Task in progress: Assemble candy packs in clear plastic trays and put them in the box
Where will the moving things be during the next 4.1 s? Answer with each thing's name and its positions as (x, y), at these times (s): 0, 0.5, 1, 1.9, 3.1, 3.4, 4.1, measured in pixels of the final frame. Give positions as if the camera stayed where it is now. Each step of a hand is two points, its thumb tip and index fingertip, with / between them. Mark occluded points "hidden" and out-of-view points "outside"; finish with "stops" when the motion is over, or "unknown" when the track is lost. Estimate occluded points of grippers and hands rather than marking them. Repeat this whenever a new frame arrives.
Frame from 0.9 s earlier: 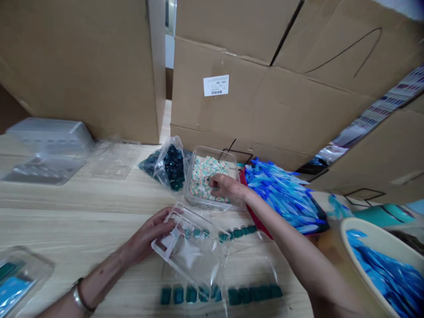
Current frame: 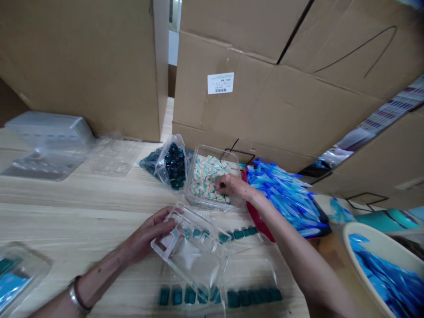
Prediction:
right hand: (219, 192)/(219, 193) (220, 186)/(215, 188) (216, 193)/(216, 192) (215, 194)/(214, 193) (210, 188)/(210, 186) (212, 188)/(212, 185) (211, 185)/(211, 183)

